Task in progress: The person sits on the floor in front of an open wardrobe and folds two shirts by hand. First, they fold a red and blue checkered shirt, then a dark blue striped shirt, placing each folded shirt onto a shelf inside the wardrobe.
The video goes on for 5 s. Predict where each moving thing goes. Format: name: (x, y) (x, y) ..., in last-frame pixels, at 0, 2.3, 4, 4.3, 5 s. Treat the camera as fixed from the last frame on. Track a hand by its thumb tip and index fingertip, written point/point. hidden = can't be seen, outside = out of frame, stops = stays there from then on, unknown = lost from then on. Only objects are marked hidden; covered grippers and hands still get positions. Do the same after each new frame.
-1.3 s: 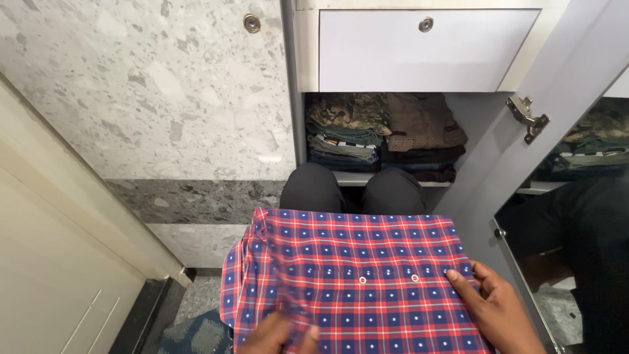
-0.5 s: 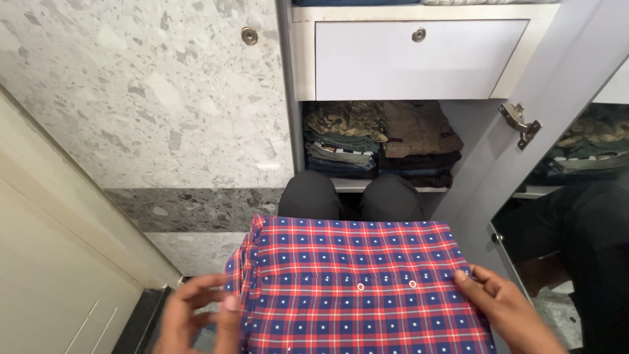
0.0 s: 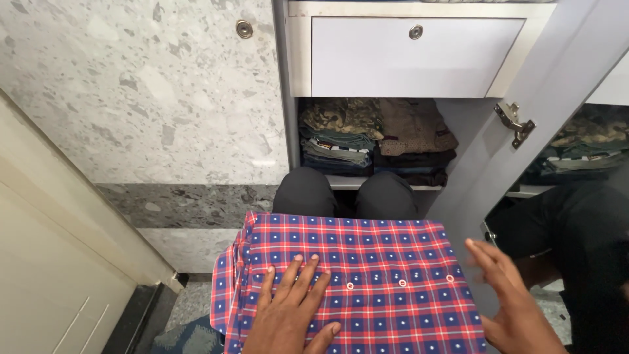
red and blue checkered shirt: (352, 287) (412, 266) hidden hidden (439, 113)
right hand: (457, 308)/(462, 246) (529, 273)/(518, 253) unknown

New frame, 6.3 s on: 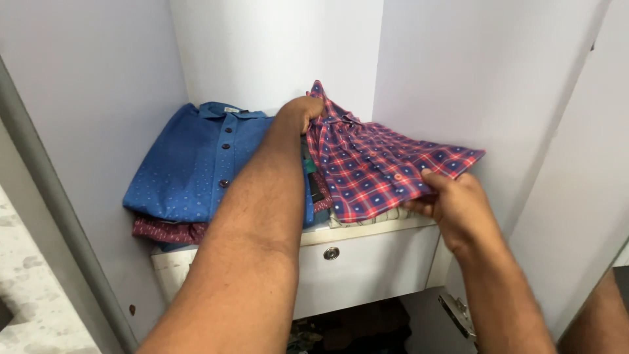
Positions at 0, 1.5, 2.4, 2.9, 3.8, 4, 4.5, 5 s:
red and blue checkered shirt: (378, 165) (327, 264) (327, 264) (327, 264) (327, 264) hidden hidden hidden
left hand: (328, 113)/(321, 115) outside outside outside unknown
right hand: (426, 171)/(417, 179) outside outside outside outside outside outside outside

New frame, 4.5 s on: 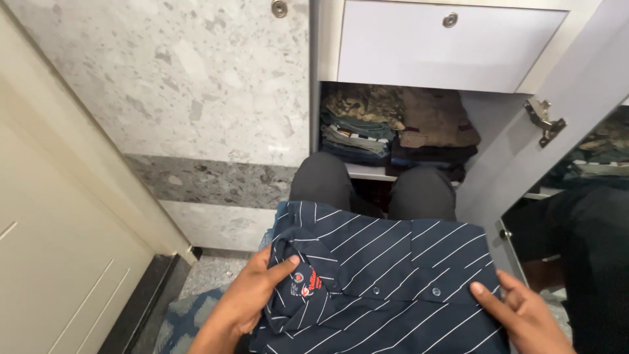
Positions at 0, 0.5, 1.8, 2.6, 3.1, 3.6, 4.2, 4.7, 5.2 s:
dark blue striped shirt: (381, 285) (367, 271) (367, 275) (372, 278) (375, 279) (372, 281) stops
left hand: (295, 251)/(306, 252) (263, 251)/(260, 235) (304, 269)/(303, 254) (313, 268)/(312, 263) (321, 269)/(319, 257) (319, 267)/(311, 260) (313, 267)/(308, 262) (299, 266)/(304, 263) (302, 261)/(302, 253)
right hand: (479, 291)/(494, 282) (468, 278)/(487, 250) (330, 250)/(329, 251) (321, 272)/(324, 262) (326, 270)/(331, 267) (326, 273)/(324, 267) (324, 271)/(320, 263) (316, 278)/(317, 265) (319, 263)/(318, 264)

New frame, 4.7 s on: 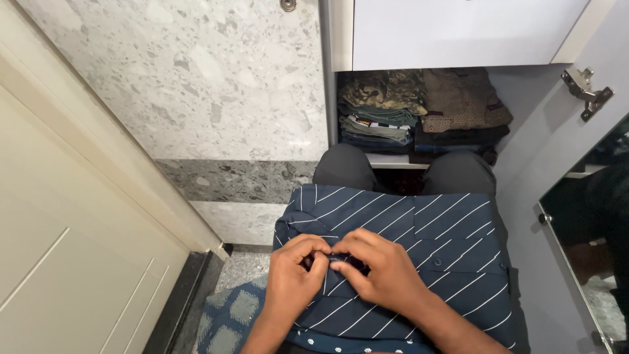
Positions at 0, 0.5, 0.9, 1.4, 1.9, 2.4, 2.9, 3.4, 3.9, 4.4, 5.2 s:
left hand: (322, 252)/(326, 249) (324, 247)/(324, 239) (340, 253)/(335, 245) (336, 257)/(329, 255) (337, 251)/(330, 243) (330, 258)/(320, 264) (330, 259)/(334, 266) (327, 256)/(327, 259) (329, 261)/(323, 269) (327, 261)/(316, 268) (326, 264)/(311, 271)
right hand: (339, 263)/(339, 250) (341, 249)/(340, 250) (353, 246)/(348, 246) (345, 261)/(344, 252) (346, 256)/(345, 253) (344, 259)/(340, 247) (349, 266)/(340, 258) (344, 269)/(344, 263) (344, 263)/(343, 256) (343, 265)/(345, 261) (345, 269)/(342, 263)

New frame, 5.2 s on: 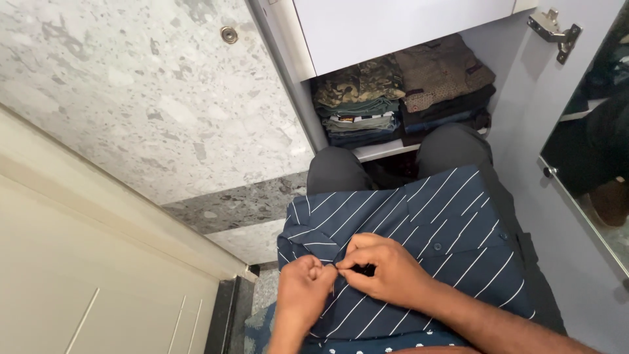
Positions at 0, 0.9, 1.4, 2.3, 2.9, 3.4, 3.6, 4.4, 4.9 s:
dark blue striped shirt: (401, 258) (399, 258) (396, 257) (396, 260) stops
left hand: (332, 268)/(319, 278) (325, 260)/(319, 270) (329, 260)/(324, 271) (330, 262)/(329, 257) (332, 255)/(330, 257) (352, 260)/(339, 232) (370, 259)/(370, 227) (377, 247)/(372, 245) (377, 253)/(373, 249)
right hand: (346, 271)/(342, 266) (332, 281)/(339, 263) (336, 265)/(339, 251) (340, 262)/(341, 257) (341, 256)/(339, 254) (385, 261)/(382, 251) (384, 256)/(386, 249) (387, 251)/(391, 247) (389, 250)/(394, 245)

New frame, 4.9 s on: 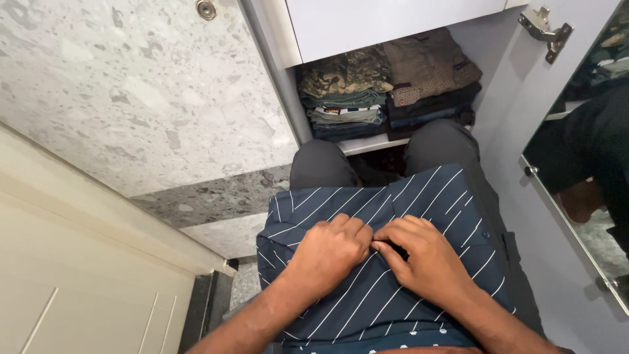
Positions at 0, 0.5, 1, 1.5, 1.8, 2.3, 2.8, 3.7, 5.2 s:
left hand: (364, 249)/(361, 246) (365, 247)/(360, 243) (365, 245)/(365, 242) (366, 242)/(365, 236) (384, 250)/(381, 237) (422, 247)/(423, 238) (423, 237)/(423, 230) (427, 244)/(415, 235) (421, 229)/(421, 230)
right hand: (377, 247)/(382, 242) (382, 249)/(377, 240) (379, 248)/(377, 237) (386, 244)/(386, 236) (432, 258)/(431, 235) (435, 247)/(436, 238) (437, 242)/(438, 234) (434, 242)/(436, 232) (445, 235)/(445, 225)

